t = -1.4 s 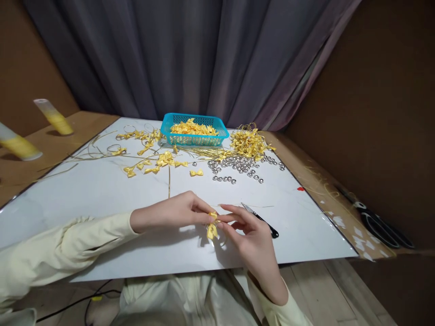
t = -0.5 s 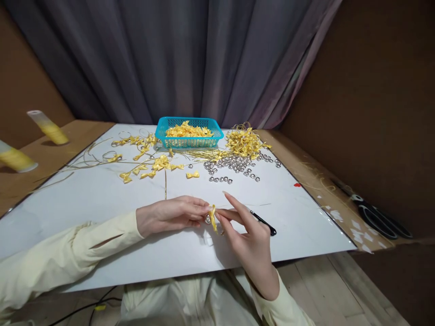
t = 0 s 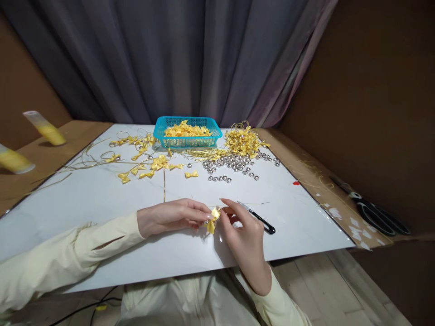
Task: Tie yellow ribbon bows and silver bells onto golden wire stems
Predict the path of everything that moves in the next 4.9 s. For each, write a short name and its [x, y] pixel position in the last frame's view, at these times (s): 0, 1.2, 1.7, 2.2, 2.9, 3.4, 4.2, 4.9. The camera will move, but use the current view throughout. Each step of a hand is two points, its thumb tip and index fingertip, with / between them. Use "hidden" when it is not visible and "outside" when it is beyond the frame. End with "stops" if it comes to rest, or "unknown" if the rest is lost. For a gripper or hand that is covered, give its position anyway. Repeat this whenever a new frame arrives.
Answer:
yellow bow ornament with silver bell: [213, 220] [248, 128] hidden hidden hidden hidden hidden hidden
needle with thin yellow thread: hidden hidden hidden hidden [221, 202] [213, 206] [227, 206] [215, 195]
left hand: [213, 218]/[214, 222] [253, 125]/[249, 127] [211, 189]/[211, 191] [188, 230]/[202, 202] [188, 233]/[200, 205] [189, 227]/[197, 200] [189, 226]/[196, 201] [195, 236]/[209, 242]
right hand: [225, 210]/[221, 202] [247, 205]/[246, 192] [249, 206]/[248, 198] [257, 208]/[252, 202] [242, 199]/[239, 193] [217, 203]/[222, 203] [234, 209]/[241, 207] [213, 188]/[221, 185]

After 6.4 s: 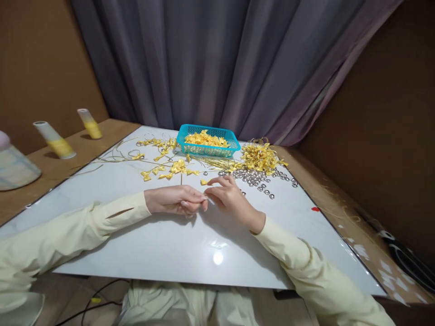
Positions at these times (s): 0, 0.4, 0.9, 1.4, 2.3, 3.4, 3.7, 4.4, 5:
needle with thin yellow thread: [206, 195] [202, 202] [203, 199] [204, 197] [206, 204] [204, 204] [203, 204] [201, 200] [202, 200]
left hand: [206, 200]/[204, 211] [202, 200]/[198, 214] [201, 196]/[205, 201] [204, 197]/[210, 197] [206, 210]/[206, 215] [203, 202]/[202, 207] stops
right hand: [211, 192]/[203, 194] [210, 202]/[208, 208] [206, 202]/[209, 213] [205, 198]/[210, 214] [206, 204]/[215, 214] [207, 206]/[206, 212] [206, 206]/[202, 210] [207, 205]/[201, 206] [208, 205]/[202, 210]

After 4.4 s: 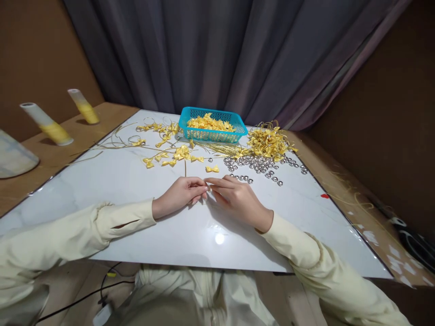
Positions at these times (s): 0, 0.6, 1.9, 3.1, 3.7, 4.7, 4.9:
left hand: [210, 187]/[207, 196] [212, 188]/[208, 196] [209, 192]/[210, 188] stops

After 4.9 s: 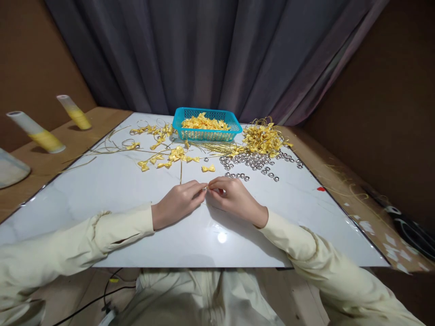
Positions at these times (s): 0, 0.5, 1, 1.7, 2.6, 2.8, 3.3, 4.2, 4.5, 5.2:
left hand: [206, 192]/[209, 189] [205, 192]/[208, 193] [204, 192]/[207, 192] [211, 195]/[209, 198] [211, 193]/[211, 196] [209, 193]/[213, 196] [206, 191]/[215, 190] [206, 190]/[211, 188] [204, 188]/[207, 185] [200, 189]/[201, 178]
right hand: [214, 191]/[207, 195] [213, 191]/[207, 195] [214, 191]/[207, 195] [220, 189]/[212, 190] [222, 194]/[215, 197] [226, 192]/[217, 197] [222, 190]/[219, 195] [216, 193]/[220, 201] [221, 197]/[231, 205] [231, 201]/[236, 208]

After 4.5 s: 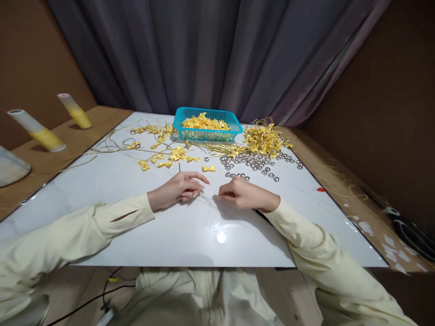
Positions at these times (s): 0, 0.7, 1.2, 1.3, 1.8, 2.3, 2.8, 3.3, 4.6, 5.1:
yellow ribbon bow: [209, 168] [209, 168] [209, 168] [209, 168] [209, 168] [209, 168] [209, 168] [209, 168] [211, 169] [224, 213]
needle with thin yellow thread: [211, 193] [211, 195] [210, 192] [207, 188] [206, 168] [204, 144] [213, 161] [249, 195] [305, 214] hidden
left hand: [204, 187]/[208, 184] [200, 188]/[201, 178] [200, 184]/[198, 174] [201, 184]/[200, 177] [209, 229]/[215, 239] [199, 143]/[207, 136] [220, 142]/[221, 139] [241, 216]/[252, 216] [210, 169]/[207, 172] [222, 212]/[216, 221]
right hand: [221, 197]/[231, 204] [231, 200]/[236, 208] [229, 197]/[241, 202] [220, 183]/[233, 194] [180, 173]/[175, 189] [219, 135]/[214, 149] [210, 160]/[190, 168] [252, 171]/[249, 170] [327, 195]/[322, 193] [229, 216]/[226, 221]

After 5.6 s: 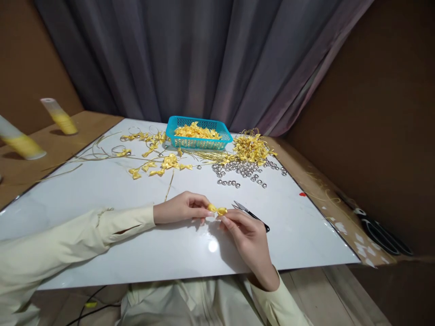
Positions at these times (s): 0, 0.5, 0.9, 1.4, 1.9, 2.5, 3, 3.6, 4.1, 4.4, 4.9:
black thread snips: [251, 216] [251, 216] [251, 216] [251, 216] [251, 216] [250, 215] [249, 215] [251, 206] [245, 218] [236, 215] [232, 227]
left hand: [214, 214]/[212, 217] [216, 205]/[211, 209] [218, 212]/[213, 217] [214, 214]/[216, 217] [216, 210]/[215, 218] [215, 208]/[214, 216] [212, 212]/[214, 214] [208, 220]/[215, 218] [207, 217]/[212, 216] stops
right hand: [223, 218]/[220, 226] [227, 223]/[212, 217] [213, 227]/[204, 222] [225, 214]/[221, 214] [227, 213]/[230, 213] [229, 214]/[231, 211] [260, 210]/[253, 207] [258, 210]/[253, 214] [248, 226]/[229, 211] [238, 222]/[232, 213] [225, 227]/[222, 224]

